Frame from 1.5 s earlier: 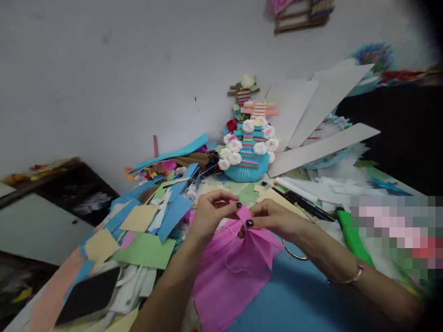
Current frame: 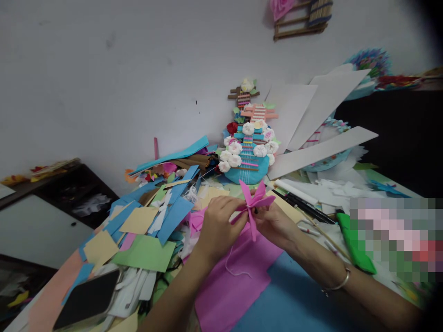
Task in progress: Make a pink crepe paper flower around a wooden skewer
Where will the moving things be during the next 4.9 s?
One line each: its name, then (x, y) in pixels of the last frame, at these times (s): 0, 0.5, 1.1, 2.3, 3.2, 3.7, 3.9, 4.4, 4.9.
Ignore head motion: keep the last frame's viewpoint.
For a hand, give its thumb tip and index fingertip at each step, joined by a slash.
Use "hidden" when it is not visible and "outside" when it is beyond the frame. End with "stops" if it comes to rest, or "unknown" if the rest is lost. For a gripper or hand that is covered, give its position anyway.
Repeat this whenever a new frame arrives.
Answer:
pink crepe paper flower: (250, 207) (248, 209) (247, 213) (246, 220) (249, 215) (247, 218) (245, 218) (246, 218) (249, 215)
left hand: (246, 211)/(249, 208) (242, 213)/(247, 213) (241, 215)/(248, 214) (243, 224)/(248, 221) (248, 217)/(252, 214) (248, 221)/(249, 224) (245, 218)/(245, 223) (243, 219)/(247, 224) (246, 216)/(251, 219)
right hand: (251, 215)/(253, 201) (248, 216)/(248, 203) (250, 214)/(252, 208) (255, 228)/(245, 221) (256, 224)/(255, 211) (264, 215)/(250, 212) (262, 215)/(249, 213) (254, 220)/(251, 224) (259, 219)/(259, 229)

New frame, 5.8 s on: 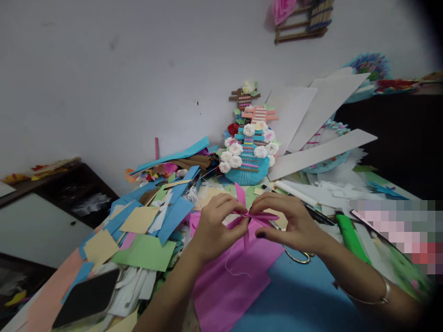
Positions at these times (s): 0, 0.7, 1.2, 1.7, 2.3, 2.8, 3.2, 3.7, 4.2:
pink crepe paper flower: (247, 216) (245, 215) (247, 215) (258, 249) (254, 270) (259, 266) (260, 264) (259, 267) (263, 282)
left hand: (244, 216)/(248, 215) (244, 216)/(247, 220) (248, 219)/(248, 219) (249, 257)/(249, 261) (245, 284)/(245, 260) (254, 286)/(262, 263) (250, 283)/(261, 263) (251, 289)/(261, 267) (253, 295)/(260, 280)
right hand: (253, 232)/(252, 219) (255, 219)/(249, 212) (253, 217)/(249, 216) (284, 256)/(278, 246) (299, 244)/(297, 236) (298, 247)/(296, 235) (298, 255)/(294, 242) (306, 249)/(305, 236) (320, 239)/(324, 230)

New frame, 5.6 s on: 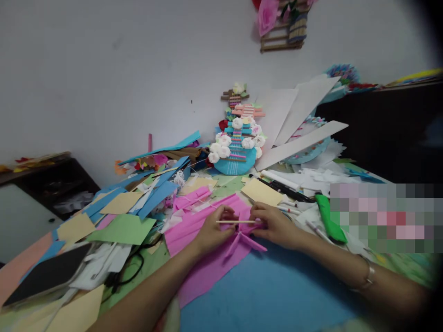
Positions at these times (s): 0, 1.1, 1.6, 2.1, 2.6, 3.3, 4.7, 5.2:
pink crepe paper flower: (239, 234) (251, 256) (248, 258) (251, 258) (252, 258) (255, 259) (255, 253) (251, 254)
wooden skewer: (241, 222) (240, 231) (243, 227) (246, 226) (248, 228) stops
left hand: (236, 229)/(235, 217) (248, 239)/(243, 228) (248, 235)/(249, 226) (242, 224)/(246, 231) (243, 231)/(246, 227) (244, 233)/(239, 229) (246, 236)/(245, 237) (246, 236)/(245, 237)
right hand: (252, 232)/(252, 229) (257, 227)/(246, 224) (265, 228)/(242, 222) (265, 228)/(240, 227) (258, 225)/(244, 225) (251, 229)/(252, 234) (250, 229)/(255, 231) (253, 226)/(252, 231)

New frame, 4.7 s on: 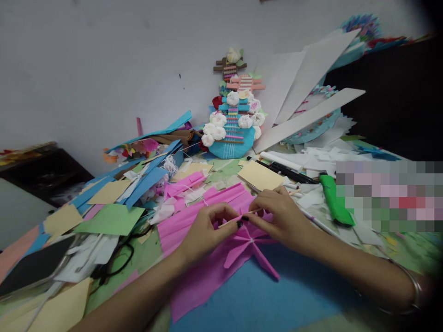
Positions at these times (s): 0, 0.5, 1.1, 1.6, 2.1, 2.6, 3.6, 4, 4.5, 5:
pink crepe paper flower: (251, 241) (247, 242) (246, 244) (247, 245) (242, 239) (243, 237) (242, 241) (243, 247) (245, 245) (248, 242)
left hand: (241, 223)/(240, 224) (241, 223)/(240, 224) (242, 232)/(241, 224) (246, 235)/(240, 224) (239, 231)/(236, 219) (234, 226)/(238, 212) (237, 213)/(239, 215) (237, 220)/(240, 223) (240, 222)/(241, 224) (241, 225)/(242, 223)
right hand: (246, 214)/(251, 217) (249, 212)/(248, 217) (253, 210)/(249, 215) (249, 223)/(249, 224) (252, 225)/(249, 225) (252, 211)/(240, 208) (258, 213)/(236, 211) (249, 215)/(247, 216) (246, 218)/(255, 221) (248, 219)/(258, 221)

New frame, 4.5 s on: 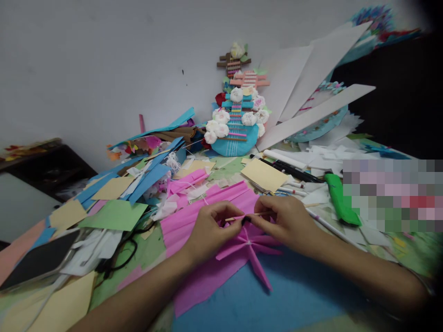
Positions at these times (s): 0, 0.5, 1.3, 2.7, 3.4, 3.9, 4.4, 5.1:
pink crepe paper flower: (249, 243) (252, 240) (250, 235) (247, 233) (245, 227) stops
right hand: (250, 216)/(259, 219) (253, 217)/(263, 219) (249, 215)/(257, 219) (247, 215)/(254, 222) (249, 217)/(252, 218) (250, 215)/(251, 215) (252, 213)/(256, 223) (251, 214)/(257, 226)

